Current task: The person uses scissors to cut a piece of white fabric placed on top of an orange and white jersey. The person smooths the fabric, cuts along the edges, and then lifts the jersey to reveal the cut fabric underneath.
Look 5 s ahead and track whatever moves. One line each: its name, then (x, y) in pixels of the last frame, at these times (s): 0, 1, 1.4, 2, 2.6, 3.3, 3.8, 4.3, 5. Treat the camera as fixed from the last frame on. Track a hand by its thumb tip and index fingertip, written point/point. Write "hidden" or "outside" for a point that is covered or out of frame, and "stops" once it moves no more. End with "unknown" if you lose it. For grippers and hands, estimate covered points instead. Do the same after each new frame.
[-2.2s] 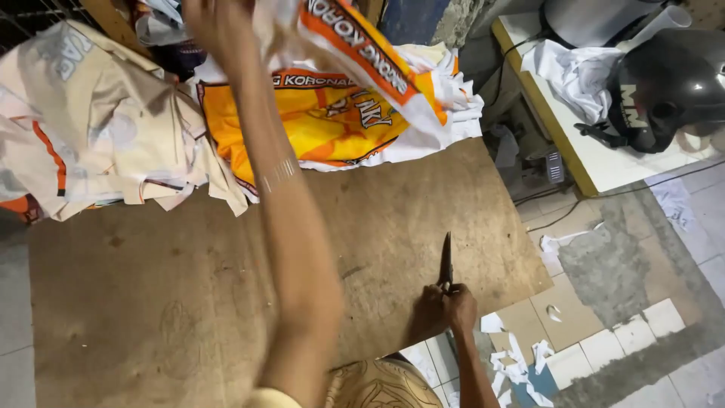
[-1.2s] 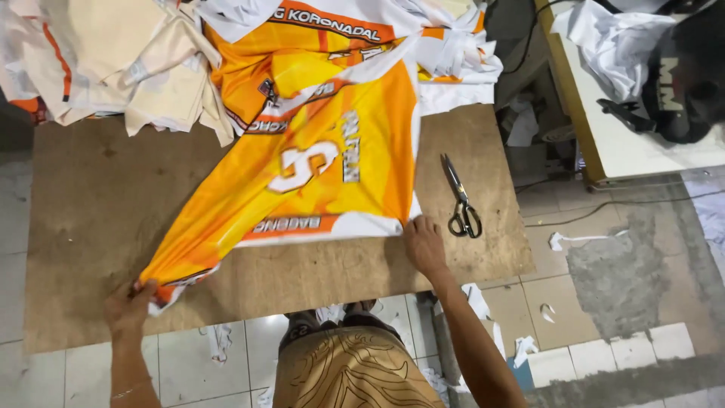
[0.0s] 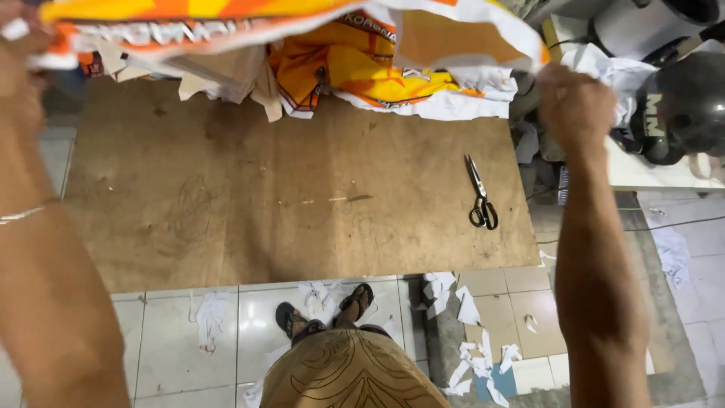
orange and white number 16 jersey panel: (283, 20) (304, 158) (305, 204) (314, 206) (306, 194) (302, 206) (304, 207) (306, 200) (307, 176)
right hand: (558, 63)/(553, 70) (381, 247)/(392, 222) (417, 285)/(405, 263) (388, 262)/(393, 244) (367, 248)/(382, 221) (422, 277)/(421, 282) (472, 255)/(489, 253) (450, 180)/(455, 187) (441, 136)/(438, 134)

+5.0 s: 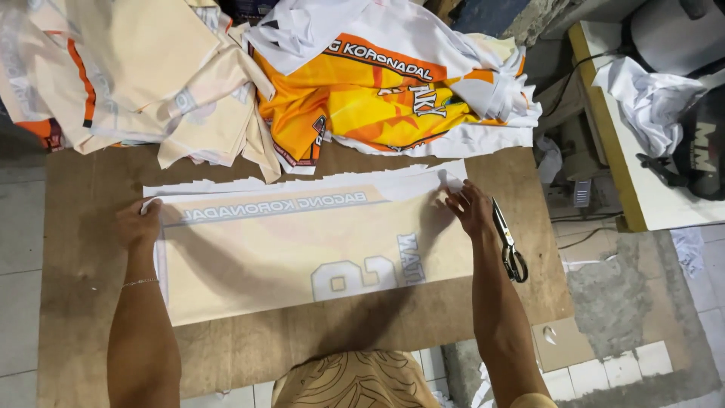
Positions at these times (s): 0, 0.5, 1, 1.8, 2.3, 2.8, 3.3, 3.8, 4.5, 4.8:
orange and white number 16 jersey panel: (315, 240) (316, 239) (315, 236) (300, 259) (302, 270) (304, 283) (293, 292) (294, 290) (295, 288) (299, 286)
left hand: (156, 201)/(156, 201) (157, 207)/(138, 201) (153, 282)/(143, 289) (117, 326)/(94, 322) (131, 351)/(112, 350) (137, 359)/(123, 363) (255, 239)/(257, 229) (286, 235)/(280, 225) (268, 232)/(270, 226) (259, 234)/(259, 224)
right hand: (463, 186)/(459, 182) (458, 187)/(465, 183) (466, 258)/(476, 261) (465, 290)/(482, 290) (463, 307)/(480, 301) (470, 310)/(482, 302) (429, 220)/(427, 218) (432, 216)/(435, 214) (432, 210)/(436, 210) (429, 218)/(429, 208)

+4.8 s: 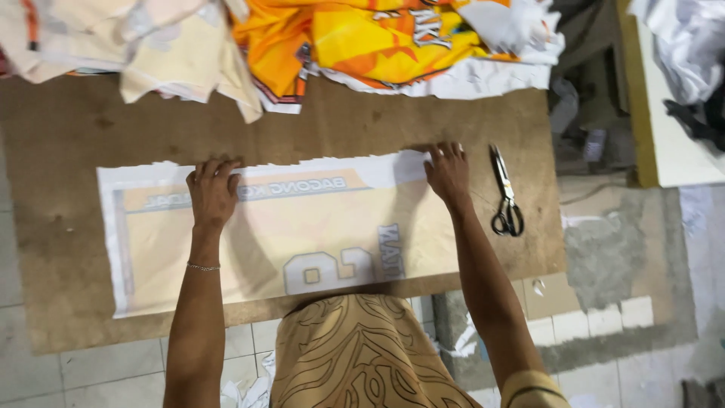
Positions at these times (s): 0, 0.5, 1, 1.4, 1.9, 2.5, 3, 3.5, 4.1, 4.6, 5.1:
black-handled scissors: (505, 194) (505, 194) (505, 189) (508, 194) (507, 206) (507, 207) (504, 254) (484, 301) (480, 297) (475, 285) (465, 278)
orange and white number 16 jersey panel: (283, 232) (298, 232) (288, 222) stops
left hand: (237, 177)/(237, 165) (112, 198)/(109, 196) (208, 181)/(182, 174) (428, 211)/(432, 183) (470, 263)/(464, 246) (473, 262)/(469, 257) (473, 289)/(471, 272) (448, 266)/(440, 231) (447, 270)/(440, 229) stops
right hand: (423, 165)/(423, 154) (415, 185)/(433, 160) (497, 208)/(505, 198) (498, 222)/(507, 211) (494, 234)/(505, 217) (495, 233)/(507, 218) (498, 276)/(509, 267) (470, 328)/(481, 313) (464, 323)/(474, 315) (460, 313)/(470, 302) (444, 293)/(448, 298)

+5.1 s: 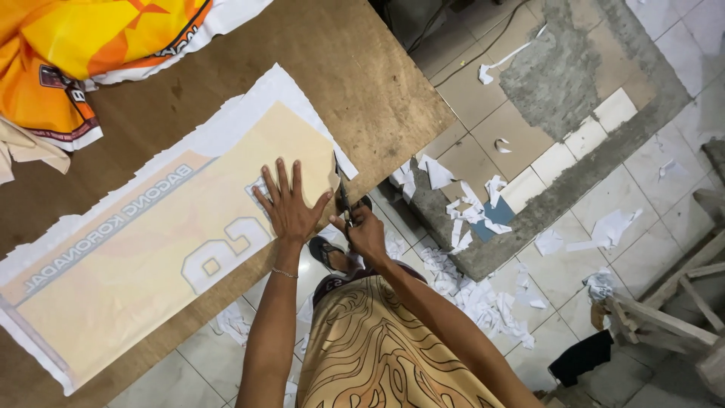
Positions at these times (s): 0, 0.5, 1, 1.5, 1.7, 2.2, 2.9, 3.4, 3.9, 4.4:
black-handled scissors: (342, 190) (335, 188) (337, 183) (356, 164) (352, 155) (351, 151) (321, 132) (305, 119) (314, 94) (294, 72)
left hand: (331, 194)/(297, 161) (325, 205)/(294, 161) (327, 197)/(294, 163) (331, 193)/(296, 160) (332, 192)/(297, 160) (333, 194)/(297, 161) (333, 191)/(300, 157) (333, 192)/(303, 159) (336, 180)/(304, 156) (346, 145)/(312, 129)
right hand: (329, 216)/(349, 217) (321, 205)/(335, 212) (326, 200)/(341, 210) (367, 198)/(382, 176) (373, 180)/(374, 166) (378, 172)/(370, 166) (342, 158)/(345, 145) (319, 147)/(327, 134) (332, 110)/(339, 91) (314, 73)/(306, 67)

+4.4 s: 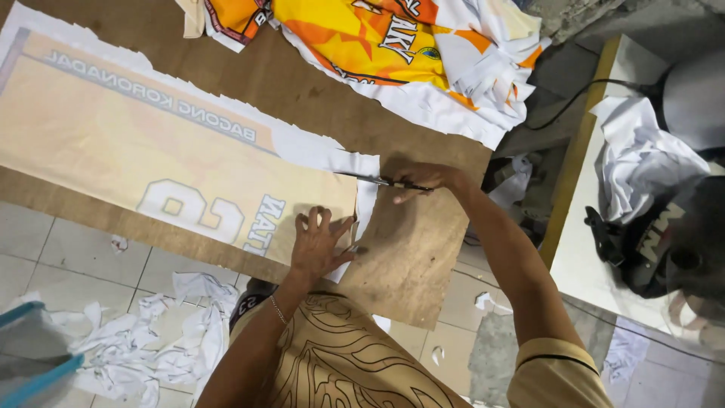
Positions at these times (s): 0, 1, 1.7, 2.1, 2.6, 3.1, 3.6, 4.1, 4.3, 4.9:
black-handled scissors: (385, 181) (351, 173) (323, 177) (316, 189) (293, 179) (348, 204) (324, 180) (290, 171) (288, 174) (267, 172)
left hand: (354, 258)/(350, 219) (358, 257)/(351, 219) (346, 270)/(349, 223) (265, 207)/(261, 188) (245, 206)/(245, 178) (248, 212)/(256, 177) stops
right hand: (394, 202)/(396, 185) (364, 202)/(371, 179) (327, 208)/(344, 185) (316, 219)/(333, 204) (278, 209)/(315, 202) (340, 228)/(366, 215) (320, 213)/(347, 194) (295, 201)/(314, 186) (288, 202)/(304, 191) (244, 197)/(271, 201)

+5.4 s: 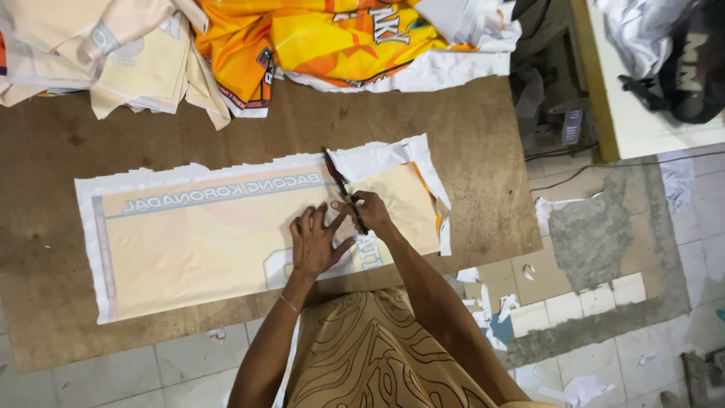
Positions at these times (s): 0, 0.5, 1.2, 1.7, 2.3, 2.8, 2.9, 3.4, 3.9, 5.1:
black-handled scissors: (342, 188) (441, 129) (418, 170) (380, 156) (364, 158) (346, 162) (333, 163) (310, 165) (287, 170) (222, 178)
left hand: (354, 241)/(342, 218) (453, 188)/(435, 155) (472, 251)/(454, 216) (369, 226)/(356, 207) (330, 235)/(312, 221) (329, 236)/(307, 221) (329, 237)/(307, 221) (305, 227)/(279, 210) (293, 234)/(269, 212) (289, 240)/(267, 213)
right hand: (347, 205)/(347, 203) (431, 160)/(445, 146) (432, 175)/(437, 176) (392, 169)/(389, 156) (383, 180)/(376, 153) (361, 188)/(357, 157) (347, 192)/(346, 159) (324, 194)/(327, 163) (302, 195)/(306, 164) (238, 206)/(245, 170)

